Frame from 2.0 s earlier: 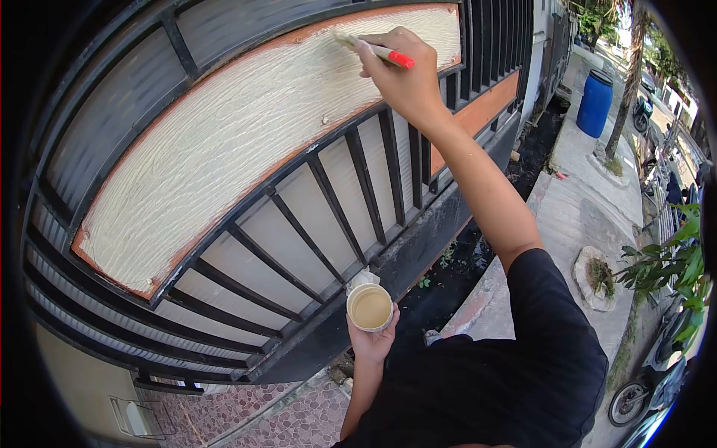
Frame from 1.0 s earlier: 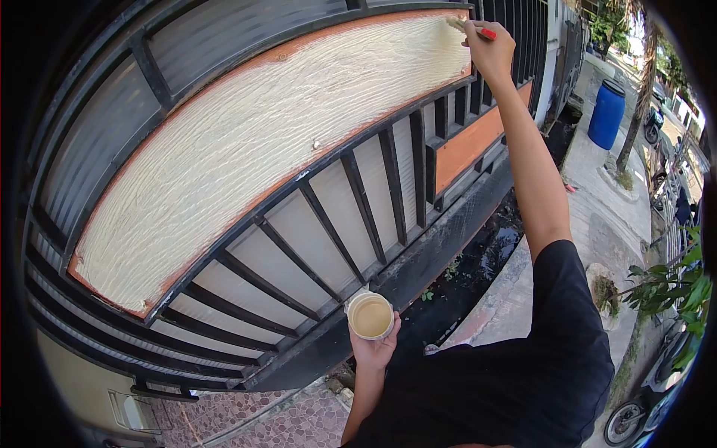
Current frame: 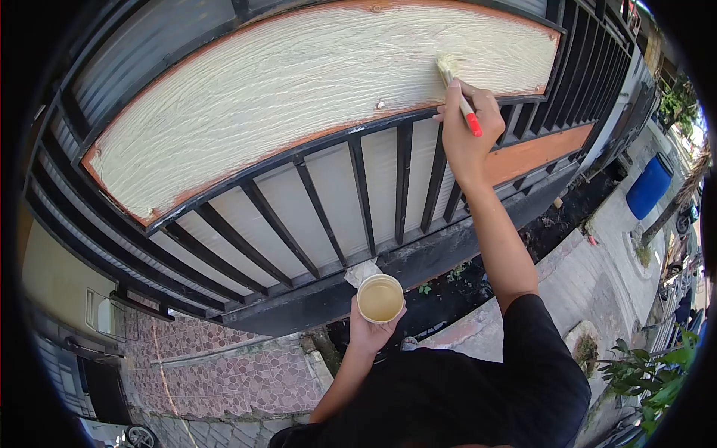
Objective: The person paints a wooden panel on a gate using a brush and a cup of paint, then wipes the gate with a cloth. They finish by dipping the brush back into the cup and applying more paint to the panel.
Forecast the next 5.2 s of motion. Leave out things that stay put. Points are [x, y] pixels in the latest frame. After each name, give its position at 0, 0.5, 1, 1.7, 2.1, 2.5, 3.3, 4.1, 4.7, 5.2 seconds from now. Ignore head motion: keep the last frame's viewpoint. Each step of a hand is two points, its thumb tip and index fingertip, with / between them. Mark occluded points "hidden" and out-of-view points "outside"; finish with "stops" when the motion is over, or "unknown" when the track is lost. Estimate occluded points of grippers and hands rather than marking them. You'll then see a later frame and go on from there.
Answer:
paintbrush with red-tipped handle: [458, 94] [387, 241] [390, 286] [395, 282] [420, 246] [399, 182] [402, 148] [365, 167] [422, 145] [370, 171]
cup of cream paint: [380, 299] [316, 327] [312, 345] [321, 342] [330, 324] [340, 317] [338, 321] [344, 313] [353, 306] [337, 307]
off-white cloth rag: [362, 272] [362, 272] [362, 272] [368, 282] [385, 281] [395, 252] [372, 226] [381, 230] [402, 223] [363, 224]
left hand: [359, 292]/[383, 284] [302, 327]/[320, 316] [295, 338]/[312, 328] [304, 335]/[323, 326] [313, 316]/[335, 306] [323, 308]/[346, 299] [322, 313]/[342, 302] [331, 307]/[351, 296] [340, 297]/[359, 286] [317, 304]/[335, 291]
right hand: [453, 86]/[453, 87] [383, 226]/[387, 228] [376, 274]/[380, 271] [374, 270]/[377, 266] [399, 240]/[398, 236] [382, 172]/[382, 156] [396, 147]/[391, 119] [371, 170]/[364, 135] [419, 149]/[421, 118] [368, 172]/[357, 135]

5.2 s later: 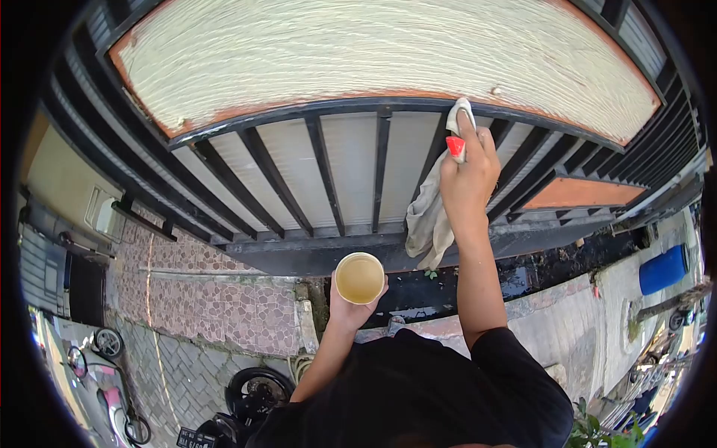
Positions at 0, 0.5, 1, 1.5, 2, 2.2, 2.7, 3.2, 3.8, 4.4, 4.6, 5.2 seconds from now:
paintbrush with red-tipped handle: [458, 155] [288, 159] [209, 169] [220, 170] [260, 207] [269, 189] [259, 184] [264, 200] [317, 236] [331, 267] [321, 273] [288, 282]
cup of cream paint: [360, 278] [300, 280] [269, 289] [255, 289] [263, 286] [268, 284] [259, 289] [254, 285] [273, 289] [302, 301] [308, 308] [291, 332]
off-white cloth rag: [429, 207] [296, 235] [206, 230] [226, 238] [243, 236] [267, 241] [262, 248] [262, 239] [290, 262] [288, 265] [281, 274] [259, 289]
left hand: [339, 268]/[363, 261] [281, 274]/[299, 265] [254, 283]/[270, 274] [242, 285]/[259, 275] [249, 280]/[270, 272] [253, 278]/[276, 269] [248, 282]/[266, 273] [245, 279]/[265, 269] [257, 288]/[275, 277] [281, 292]/[300, 283] [283, 296]/[303, 287] [257, 314]/[276, 302]
right hand: [454, 154]/[459, 111] [292, 165]/[274, 118] [217, 173]/[202, 140] [219, 175]/[207, 141] [265, 207]/[246, 172] [275, 189]/[261, 153] [264, 181]/[261, 151] [271, 204]/[277, 170] [289, 230]/[300, 220] [299, 263]/[296, 249] [288, 276]/[285, 263] [264, 296]/[260, 285]

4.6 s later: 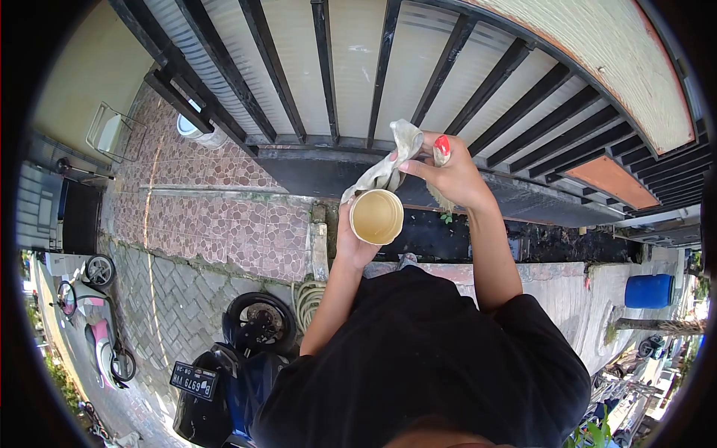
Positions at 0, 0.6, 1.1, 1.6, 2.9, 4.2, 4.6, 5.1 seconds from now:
paintbrush with red-tipped handle: [441, 168] [385, 176] [373, 174] [447, 186] [454, 144] [337, 217] [340, 214] [352, 206]
cup of cream paint: [376, 217] [356, 242] [358, 225] [360, 212] [390, 199] [344, 227] [346, 223] [358, 216]
off-white cloth rag: [390, 162] [344, 181] [333, 177] [375, 182] [388, 166] [368, 203] [410, 203] [467, 97]
left hand: [348, 200]/[375, 193] [317, 218]/[345, 205] [318, 212]/[347, 200] [337, 197]/[362, 183] [366, 182]/[389, 172] [321, 216]/[342, 199] [331, 214]/[353, 199] [344, 204]/[367, 192]
right hand: [400, 165]/[395, 152] [350, 190]/[343, 178] [330, 159]/[330, 170] [425, 158]/[431, 183] [464, 179]/[471, 147] [366, 217]/[355, 189] [425, 181]/[406, 172] [465, 59]/[485, 49]

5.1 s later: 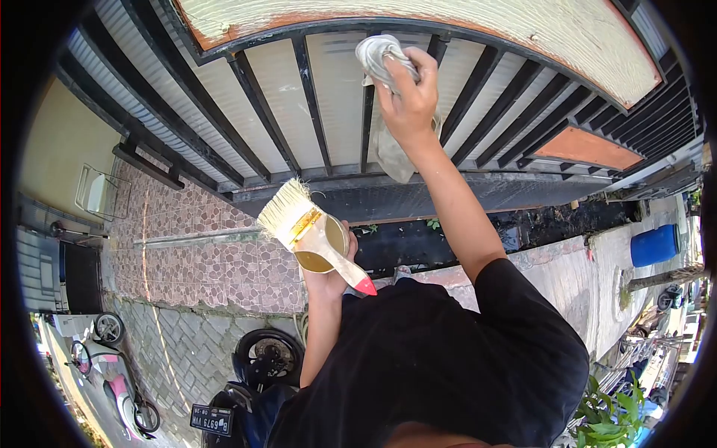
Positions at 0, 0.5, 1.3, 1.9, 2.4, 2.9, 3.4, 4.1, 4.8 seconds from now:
paintbrush with red-tipped handle: [314, 237] [308, 232] [313, 219] [306, 218] [291, 226] [296, 225] [301, 224] [304, 215] [279, 232]
cup of cream paint: [320, 245] [316, 240] [320, 229] [311, 228] [298, 235] [303, 235] [308, 235] [310, 226] [286, 242]
off-white cloth rag: [387, 112] [375, 136] [374, 115] [319, 144] [322, 137] [329, 168] [321, 135] [321, 161] [271, 162]
left hand: [305, 237]/[325, 221] [300, 233]/[322, 218] [305, 219]/[325, 206] [294, 222]/[312, 209] [281, 229]/[300, 215] unknown
right hand: [379, 73]/[392, 58] [376, 104]/[379, 90] [379, 83]/[386, 67] [309, 84]/[296, 70] [326, 95]/[317, 80] [334, 149]/[324, 139] [327, 107]/[324, 94] [321, 135]/[313, 127] [279, 132]/[268, 125]

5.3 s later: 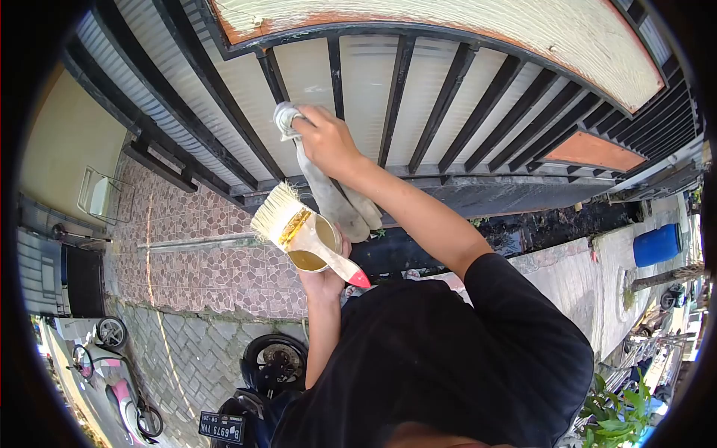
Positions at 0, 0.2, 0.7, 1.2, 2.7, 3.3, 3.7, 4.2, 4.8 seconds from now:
paintbrush with red-tipped handle: [305, 235] [312, 232] [342, 214] [362, 212] [408, 193] [415, 202] [423, 201] [425, 202] [399, 207]
cup of cream paint: [314, 244] [321, 242] [349, 225] [369, 223] [414, 204] [421, 212] [429, 211] [431, 212] [405, 217]
off-white cloth rag: [322, 179] [349, 167] [446, 122] [433, 128] [501, 137] [523, 120] [496, 166] [499, 160] [484, 128]
left hand: [300, 241]/[317, 225] [308, 237]/[326, 222] [335, 219]/[355, 207] [355, 216]/[378, 204] [402, 193]/[424, 186] [409, 203]/[431, 195] [419, 202]/[439, 195] [419, 203]/[438, 194] [393, 209]/[414, 200]
right hand: [307, 130]/[300, 121] [367, 149]/[361, 138] [452, 128]/[452, 119] [467, 100]/[472, 88] [521, 108]/[537, 109] [532, 96]/[548, 99] [503, 155]/[513, 147] [497, 166]/[503, 155] [477, 101]/[499, 97]

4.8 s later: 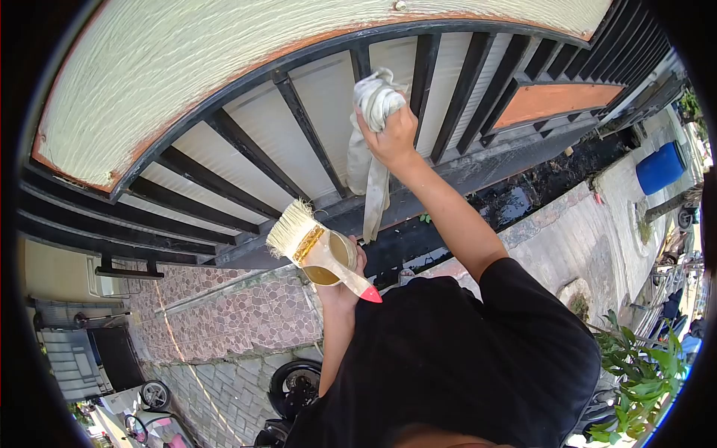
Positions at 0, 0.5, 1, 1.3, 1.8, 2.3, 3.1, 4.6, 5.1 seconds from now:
paintbrush with red-tipped handle: [319, 251] [313, 251] [312, 254] [312, 259] [310, 256] [316, 260] [293, 270] [258, 291] [259, 290]
cup of cream paint: [328, 259] [321, 259] [321, 264] [321, 269] [318, 266] [323, 270] [302, 279] [266, 297] [269, 296]
off-white cloth rag: [367, 146] [423, 142] [402, 177] [422, 172] [412, 164] [411, 146] [321, 188] [273, 241] [345, 266]
left hand: [314, 255]/[334, 239] [309, 253]/[327, 238] [306, 259]/[331, 244] [305, 262]/[331, 248] [306, 260]/[325, 245] [304, 263]/[330, 249] [286, 273]/[305, 258] [253, 298]/[268, 282] [260, 294]/[275, 278]
right hand: [352, 115]/[374, 98] [428, 101]/[441, 88] [407, 181]/[412, 169] [420, 134]/[435, 124] [414, 144]/[423, 132] [415, 121]/[426, 110] [325, 174]/[330, 164] [252, 220]/[254, 206] [340, 238]/[337, 242]

